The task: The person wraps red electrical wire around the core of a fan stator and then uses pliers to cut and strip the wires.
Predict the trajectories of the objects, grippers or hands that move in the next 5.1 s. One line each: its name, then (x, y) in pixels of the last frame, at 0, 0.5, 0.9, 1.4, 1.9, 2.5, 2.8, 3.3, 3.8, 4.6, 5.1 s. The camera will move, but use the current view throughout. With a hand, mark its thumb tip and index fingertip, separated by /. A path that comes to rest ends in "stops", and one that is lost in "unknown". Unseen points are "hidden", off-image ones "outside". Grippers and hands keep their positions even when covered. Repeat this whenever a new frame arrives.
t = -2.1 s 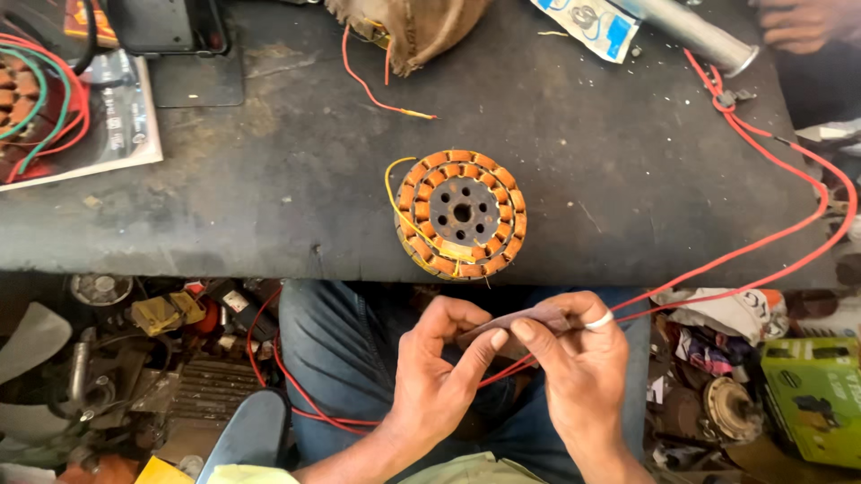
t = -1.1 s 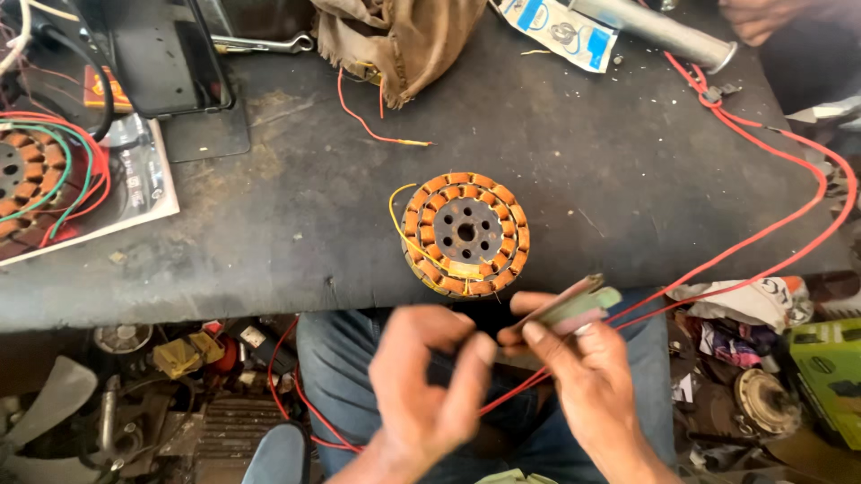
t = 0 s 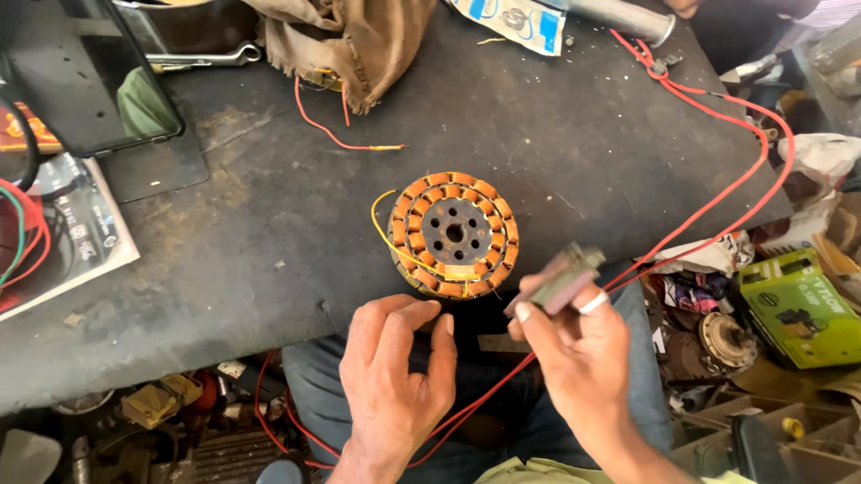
folded brown sandpaper: (558, 281) (517, 268) (531, 276) (546, 312) (479, 347) (492, 350) (474, 345) (539, 331) (523, 297) (538, 300) (524, 297)
left hand: (443, 320)/(429, 306) (442, 319)/(430, 307) (450, 323)/(435, 293) (450, 322)/(435, 290) (447, 318)/(436, 290) (442, 316)/(432, 290) (443, 319)/(431, 290) (445, 316)/(432, 289) (446, 317)/(433, 289) stops
right hand: (523, 310)/(531, 287) (499, 302)/(515, 274) (500, 303)/(506, 283) (519, 321)/(525, 302) (504, 319)/(500, 316) (510, 321)/(504, 315) (501, 322)/(502, 312) (560, 311)/(542, 306) (507, 307)/(530, 274) (518, 296)/(531, 277) (505, 297)/(528, 272)

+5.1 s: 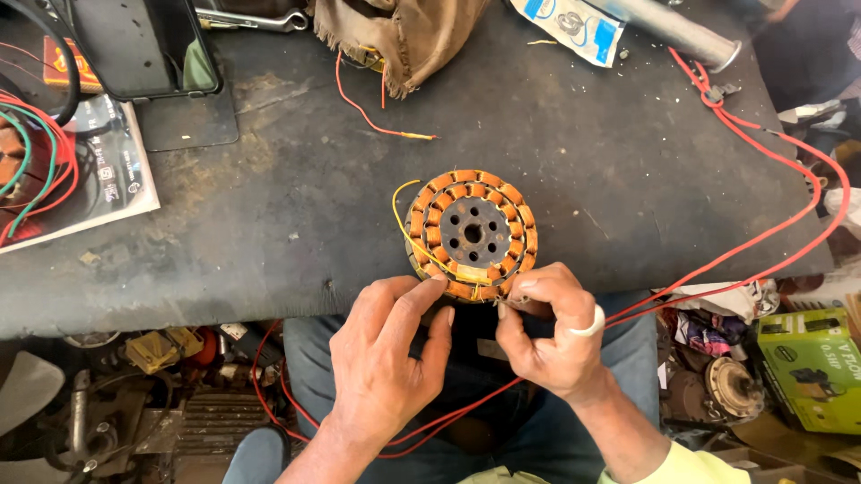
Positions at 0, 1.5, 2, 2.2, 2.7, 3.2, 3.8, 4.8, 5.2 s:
folded brown sandpaper: (526, 307) hidden (574, 317) (565, 359) (578, 297) (537, 283) (556, 291) (535, 294) (557, 305)
left hand: (444, 310)/(439, 279) (444, 312)/(439, 280) (444, 313)/(454, 288) (444, 308)/(451, 283) (443, 312)/(445, 284) (438, 312)/(438, 284) stops
right hand: (506, 303)/(535, 281) (508, 296)/(515, 298) (562, 332)/(571, 329) (588, 364)/(573, 312) (558, 331)/(551, 314) (518, 307)/(524, 293) (534, 315)/(538, 292) (511, 311)/(517, 293) (529, 317)/(537, 298)

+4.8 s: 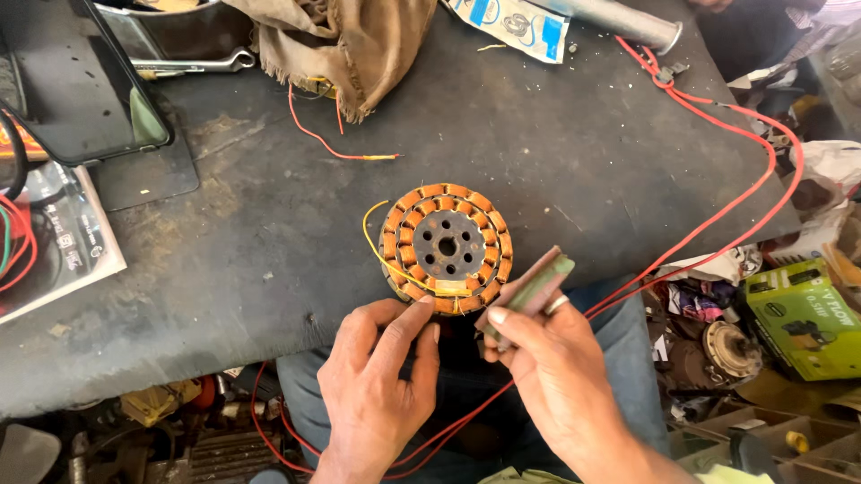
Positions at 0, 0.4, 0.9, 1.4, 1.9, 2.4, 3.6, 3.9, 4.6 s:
folded brown sandpaper: (526, 293) (549, 301) (528, 293) (530, 293) (504, 356) (497, 375) (563, 180) (604, 178) (604, 178)
red test lead wire: (630, 292) (630, 292) (630, 292) (630, 292) (630, 292) (630, 292) (630, 292) (433, 461) (379, 445)
left hand: (430, 327)/(425, 301) (429, 327)/(424, 301) (428, 329)/(423, 303) (428, 330)/(423, 304) (429, 329)/(424, 305) (429, 336)/(425, 312) (351, 356)/(332, 372) (265, 422)/(246, 442) (224, 434)/(210, 418)
right hand: (503, 314)/(507, 296) (521, 318)/(527, 298) (504, 316)/(515, 287) (490, 317)/(510, 288) (486, 325)/(497, 321) (494, 347)/(504, 342) (572, 245)/(588, 222) (471, 470)/(441, 433) (474, 456)/(447, 435)

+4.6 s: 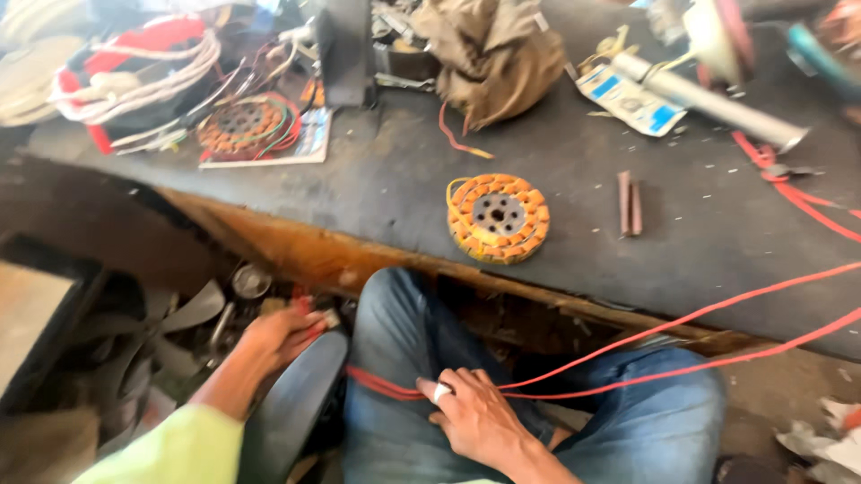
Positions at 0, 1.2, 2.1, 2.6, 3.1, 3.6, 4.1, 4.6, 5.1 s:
red test lead wire: (383, 391) (485, 314) (392, 295) (414, 357) (418, 352) (411, 346) (414, 346) stops
red test lead wire: (558, 370) (500, 333) (620, 300) (589, 322) (582, 315) (579, 312) (569, 328) stops
left hand: (308, 316)/(308, 303) (440, 420)/(437, 400) (368, 255)/(372, 233) (389, 293)/(392, 269) (394, 297)/(399, 275) stops
right hand: (435, 416)/(424, 382) (493, 385)/(489, 352) (617, 291)/(619, 269) (593, 299)/(592, 281) (589, 297)/(589, 279) (591, 298)/(588, 281) (583, 304)/(581, 288) stops

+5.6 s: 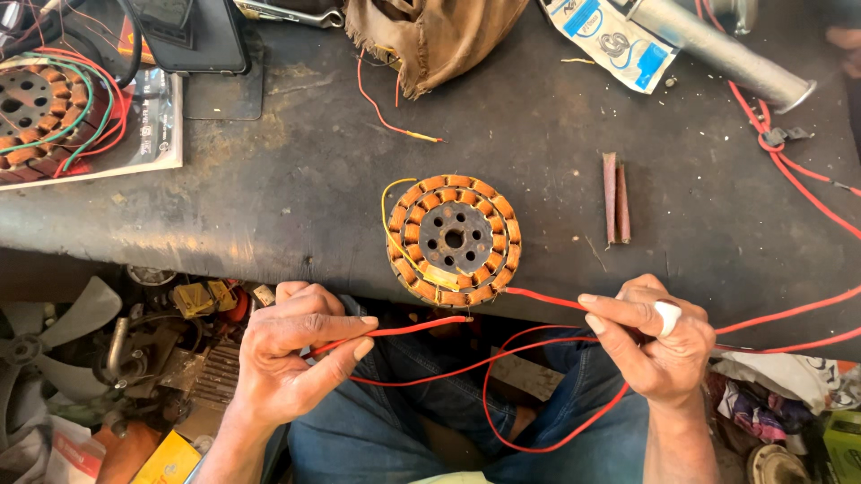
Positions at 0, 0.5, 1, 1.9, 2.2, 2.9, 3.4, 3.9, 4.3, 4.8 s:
red test lead wire: (396, 331) (393, 332) (393, 333) (395, 333) (396, 335) (457, 362) stops
red test lead wire: (562, 302) (556, 307) (547, 306) (562, 306) (562, 305) (572, 285) (574, 284) (573, 283) (580, 281) (572, 284)
left hand: (367, 350)/(367, 323) (366, 351)/(366, 324) (367, 349)/(369, 325) (369, 351)/(369, 327) (369, 354)/(371, 327) (438, 379)/(431, 368) (435, 377)/(428, 363) stops
right hand: (592, 312)/(591, 296) (581, 316)/(582, 303) (566, 321)/(571, 304) (587, 317)/(591, 299) (587, 318)/(591, 302) (598, 302)/(602, 283) stops

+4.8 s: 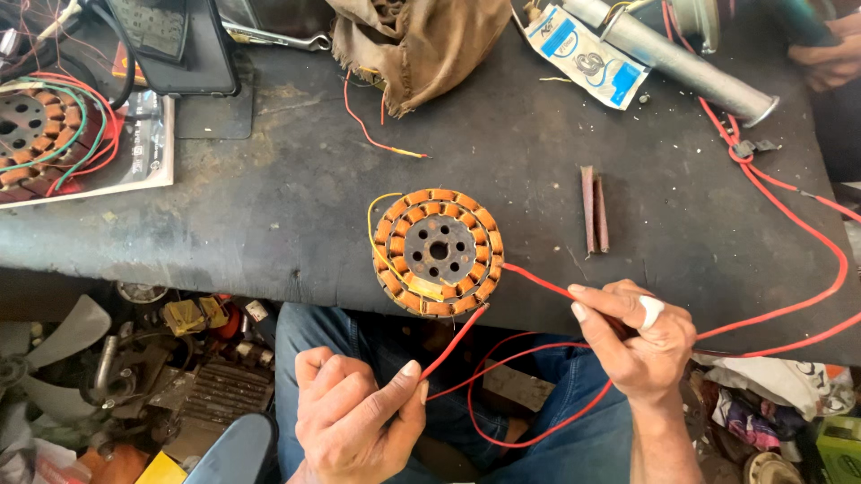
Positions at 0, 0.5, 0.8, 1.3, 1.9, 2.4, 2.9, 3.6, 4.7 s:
red test lead wire: (439, 362) (439, 364) (441, 371) (428, 370) (429, 369) (432, 367) (435, 359) (436, 363) (400, 361)
red test lead wire: (556, 288) (559, 289) (554, 288) (560, 288) (556, 289) (556, 286) (558, 286) (560, 289) (553, 311)
left hand: (422, 379)/(412, 367) (422, 381)/(412, 370) (422, 387)/(414, 376) (409, 387)/(406, 375) (411, 385)/(405, 374) (414, 384)/(408, 372) (421, 377)/(413, 365) (421, 379)/(413, 367) (372, 376)/(372, 364)
right hand: (581, 303)/(580, 285) (584, 302)/(582, 285) (577, 302)/(578, 286) (585, 303)/(586, 286) (583, 304)/(583, 288) (584, 301)/(585, 284) (582, 302)/(585, 285) (582, 305)/(582, 289) (579, 322)/(579, 308)

